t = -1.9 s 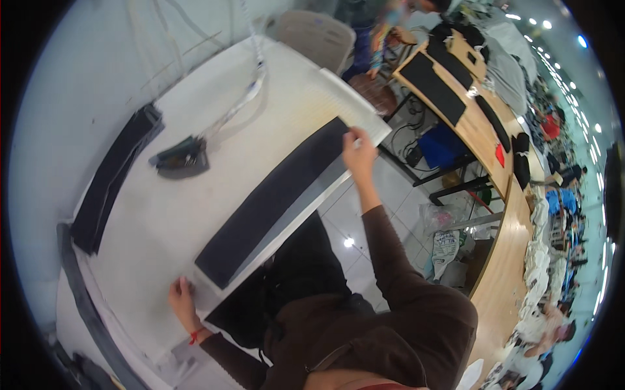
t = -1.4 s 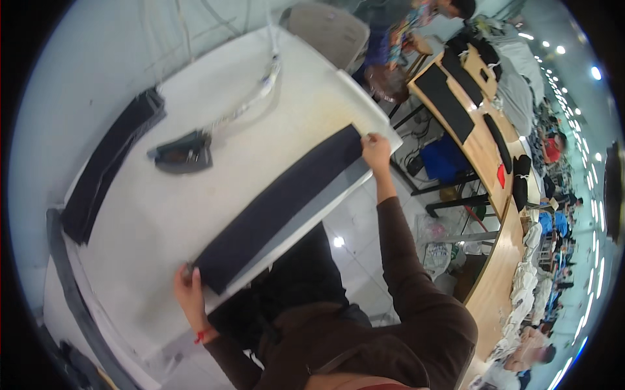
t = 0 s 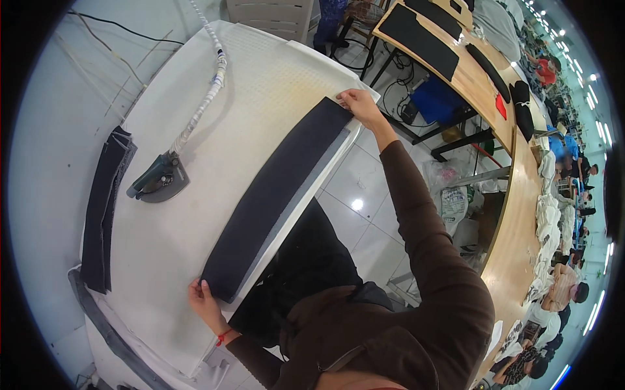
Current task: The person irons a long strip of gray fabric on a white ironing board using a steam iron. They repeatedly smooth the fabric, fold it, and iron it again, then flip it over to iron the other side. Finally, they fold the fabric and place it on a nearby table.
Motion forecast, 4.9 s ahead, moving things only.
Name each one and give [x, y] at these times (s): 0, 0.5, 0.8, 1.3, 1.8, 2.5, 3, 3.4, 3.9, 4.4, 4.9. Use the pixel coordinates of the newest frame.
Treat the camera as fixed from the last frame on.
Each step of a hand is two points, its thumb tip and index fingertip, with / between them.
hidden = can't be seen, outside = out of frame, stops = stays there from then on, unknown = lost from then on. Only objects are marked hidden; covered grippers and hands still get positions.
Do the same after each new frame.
dark navy folded fabric strip: [270, 195] [269, 194] [268, 191] [268, 191] [271, 195] [278, 201] [274, 205] [274, 206] [282, 170] [216, 204] [213, 235]
left hand: [202, 281]/[200, 279] [200, 279]/[197, 276] [201, 277]/[198, 273] [202, 274]/[200, 273] [202, 275]/[201, 276] [206, 280]/[205, 283] [204, 288]/[203, 290] [205, 283]/[204, 285] [207, 263]/[203, 269] [163, 300]/[159, 300] [177, 308]/[181, 307]
right hand: [337, 95]/[336, 98] [336, 108]/[339, 99] [374, 99]/[375, 98] [361, 101]/[362, 97] [323, 96]/[327, 93] [335, 105]/[336, 100] [325, 109]/[324, 104] [330, 106]/[331, 101] [310, 99]/[312, 95] [283, 92]/[282, 82] [265, 129]/[268, 126]

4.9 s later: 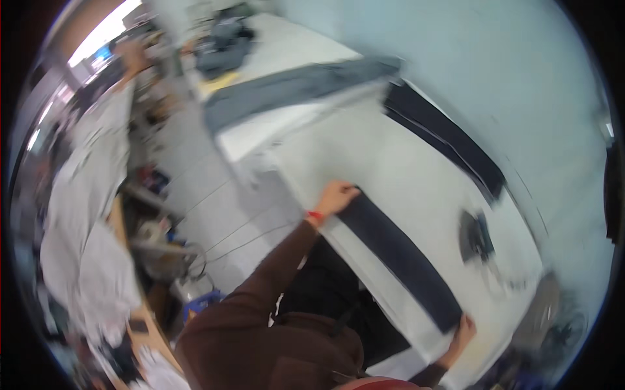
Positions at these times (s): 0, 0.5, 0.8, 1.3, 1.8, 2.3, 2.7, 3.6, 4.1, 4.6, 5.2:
dark navy folded fabric strip: [402, 253] [438, 209] [468, 133] [455, 141] stops
left hand: [357, 191]/[352, 192] [360, 116]/[356, 118] [390, 64]/[384, 63] [367, 137]/[367, 124] [393, 160]/[398, 144] [385, 211]/[384, 191] [390, 218]/[390, 197] [387, 217]/[386, 196] unknown
right hand: [464, 315]/[463, 316] [530, 276]/[529, 276] [537, 186]/[539, 189] [441, 312]/[456, 310] [428, 327]/[443, 329] [429, 326]/[443, 329] outside outside outside unknown

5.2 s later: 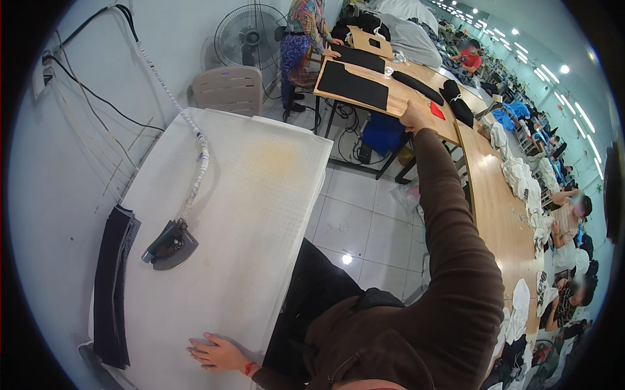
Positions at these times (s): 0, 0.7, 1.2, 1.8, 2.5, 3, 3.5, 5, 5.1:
left hand: [205, 335]/[190, 342] [204, 338]/[189, 344] [202, 366]/[187, 369] [216, 384]/[206, 389] [214, 383]/[203, 388] [212, 378]/[199, 382] outside outside outside
right hand: [402, 119]/[405, 110] [296, 187]/[316, 173] [300, 199]/[321, 196] [311, 202]/[324, 210] [309, 200]/[321, 210] [305, 195]/[317, 205] [300, 201]/[313, 185] [237, 366]/[220, 358] [237, 367]/[219, 360]

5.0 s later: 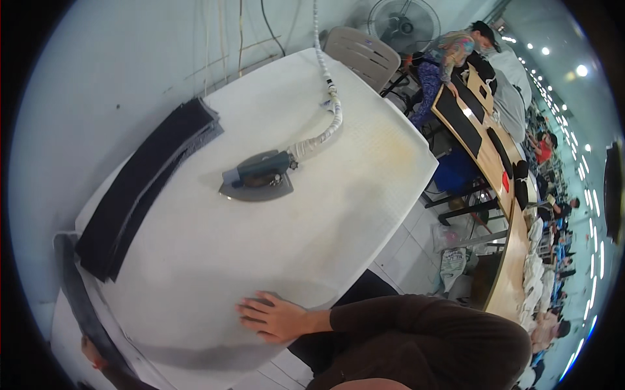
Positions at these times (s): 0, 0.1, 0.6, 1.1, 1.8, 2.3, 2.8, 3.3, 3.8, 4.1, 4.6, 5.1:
long gray fabric strip: [80, 307] [78, 305] hidden hidden [248, 318] [299, 281] [311, 274] [275, 303] [237, 310] [242, 312] [234, 314] [234, 314]
shorter dark navy fabric strip: hidden hidden hidden hidden hidden hidden hidden hidden hidden hidden [148, 203] [169, 230]
left hand: [83, 328]/[84, 329] [85, 334]/[86, 336] [99, 310]/[94, 310] [155, 346]/[147, 344] [322, 297]/[312, 282] [278, 328]/[262, 324] [245, 338]/[235, 342] [196, 374]/[193, 381] [228, 334]/[206, 333] [239, 325]/[217, 323] [116, 275]/[115, 276] [90, 205]/[85, 207]
right hand: [259, 333]/[243, 318] [258, 334]/[241, 320] [254, 333]/[238, 318] [247, 332]/[233, 317] [297, 266]/[284, 270] [353, 213]/[367, 185] [400, 202]/[410, 187] [383, 206]/[393, 178] [344, 207]/[348, 195] [335, 205]/[345, 202] [295, 258]/[288, 239] [283, 264]/[280, 244]

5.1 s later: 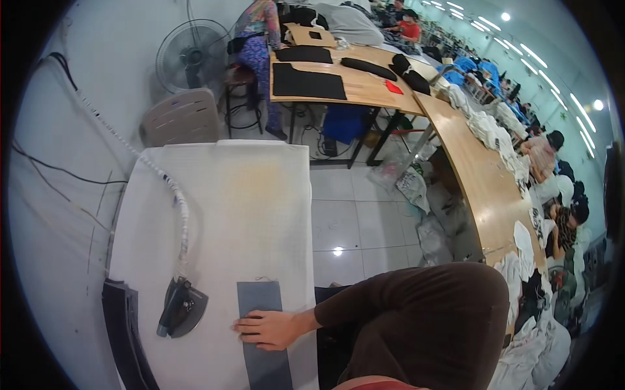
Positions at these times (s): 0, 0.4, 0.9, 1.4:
shorter dark navy fabric strip: [182, 382] [207, 386] [242, 389] outside
right hand: [260, 347]/[244, 337] [260, 347]/[244, 338] [256, 333]/[245, 327] [223, 378]/[213, 371]

